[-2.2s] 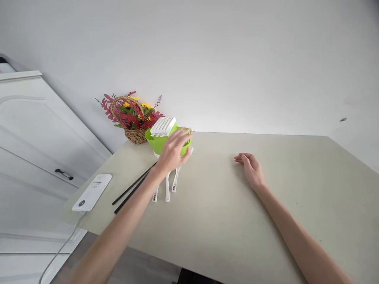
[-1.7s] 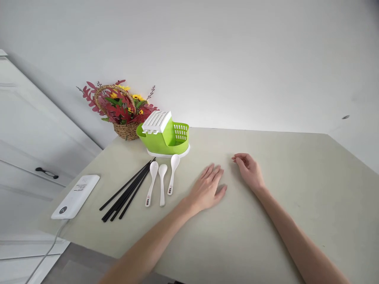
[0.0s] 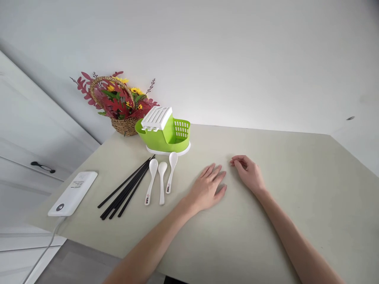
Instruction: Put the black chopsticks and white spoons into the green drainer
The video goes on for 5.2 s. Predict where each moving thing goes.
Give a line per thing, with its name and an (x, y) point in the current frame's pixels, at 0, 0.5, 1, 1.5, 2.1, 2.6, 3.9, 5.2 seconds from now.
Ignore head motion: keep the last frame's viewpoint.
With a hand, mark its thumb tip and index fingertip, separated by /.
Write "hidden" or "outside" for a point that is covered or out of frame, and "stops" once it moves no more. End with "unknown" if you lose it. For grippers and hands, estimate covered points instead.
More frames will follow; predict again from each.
left hand: (226, 188)/(227, 175) (224, 188)/(227, 175) (223, 188)/(227, 175) (224, 188)/(227, 176) (224, 188)/(227, 176) (223, 189)/(227, 176) (225, 198)/(229, 182) (176, 260)/(189, 231)

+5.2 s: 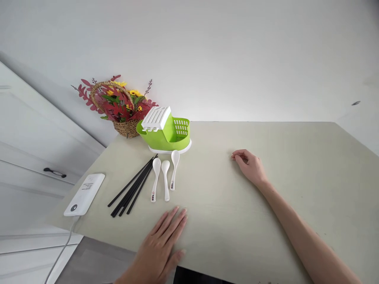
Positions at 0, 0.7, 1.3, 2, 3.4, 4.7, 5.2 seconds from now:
bunch of white spoons: (165, 175) (165, 175) (165, 175) (165, 175) (165, 175) (165, 175) (169, 168)
bunch of black chopsticks: (134, 188) (134, 188) (135, 186) (134, 181) (209, 187) (213, 193) (213, 193)
left hand: (183, 250)/(193, 223) (145, 228)/(135, 205) (130, 201)/(113, 184) (118, 201)/(122, 198) (196, 205)/(198, 193) (152, 192)/(145, 179) (170, 183)/(163, 169)

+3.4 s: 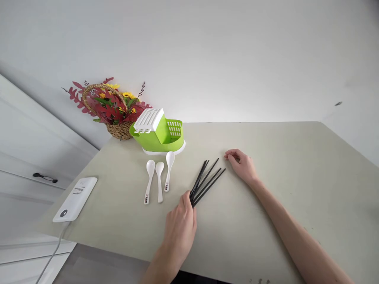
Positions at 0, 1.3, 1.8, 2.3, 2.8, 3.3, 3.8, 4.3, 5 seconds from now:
bunch of white spoons: (159, 177) (159, 177) (163, 170) (170, 167) (174, 168) (182, 167) (233, 180) (239, 188) (240, 197)
left hand: (189, 207)/(192, 195) (144, 195)/(138, 182) (164, 185)/(157, 172) (172, 180)/(164, 166) (171, 181)/(169, 172) (179, 183)/(178, 173) (223, 196)/(226, 182) (230, 205)/(233, 190) (244, 203)/(232, 173)
right hand: (229, 156)/(226, 156) (229, 157)/(226, 156) (229, 157)/(225, 156) (229, 157)/(225, 156) (229, 156)/(226, 155) (229, 155)/(227, 154) (246, 145)/(243, 146) (258, 144)/(255, 144) (289, 149)/(287, 145)

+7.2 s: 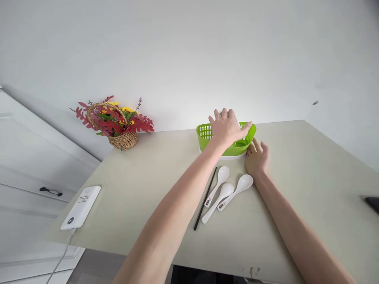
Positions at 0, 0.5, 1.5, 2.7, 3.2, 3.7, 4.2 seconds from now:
left hand: (257, 121)/(233, 110) (247, 109)/(233, 96) (178, 164)/(175, 154) (177, 210)/(173, 189) (176, 209)/(173, 189) unknown
right hand: (260, 143)/(250, 137) (268, 145)/(264, 138) (255, 169)/(258, 159) (259, 219)/(265, 198) (258, 219)/(262, 197) stops

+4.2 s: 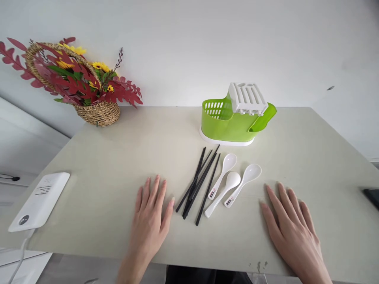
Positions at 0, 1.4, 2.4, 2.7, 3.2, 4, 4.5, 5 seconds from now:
pair of black chopsticks: hidden hidden hidden hidden (203, 178) (218, 183) (227, 157) (213, 90)
left hand: (171, 203)/(169, 180) (194, 203)/(197, 186) (197, 199)/(199, 188) (198, 200)/(197, 201) (195, 200)/(195, 204) (195, 219)/(200, 223) (187, 198)/(195, 206) (163, 136)/(169, 155)

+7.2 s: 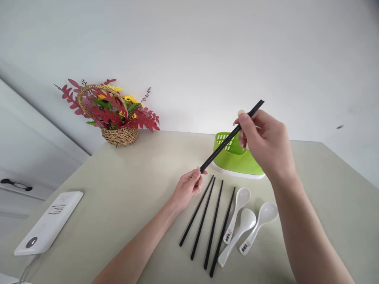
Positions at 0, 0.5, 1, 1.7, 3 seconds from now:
pair of black chopsticks: (232, 136) (304, 99) (245, 130) (241, 129) (241, 129)
pair of black chopsticks: (200, 214) (200, 214) (200, 214) (200, 214) (169, 177)
left hand: (200, 169)/(206, 177) (197, 165)/(202, 174) (202, 167)/(204, 178) (205, 169)/(207, 179) (180, 173)/(181, 175)
right hand: (239, 113)/(235, 128) (335, 84)/(296, 98) (249, 115)/(246, 127) (256, 120)/(255, 111) (246, 123)/(237, 121)

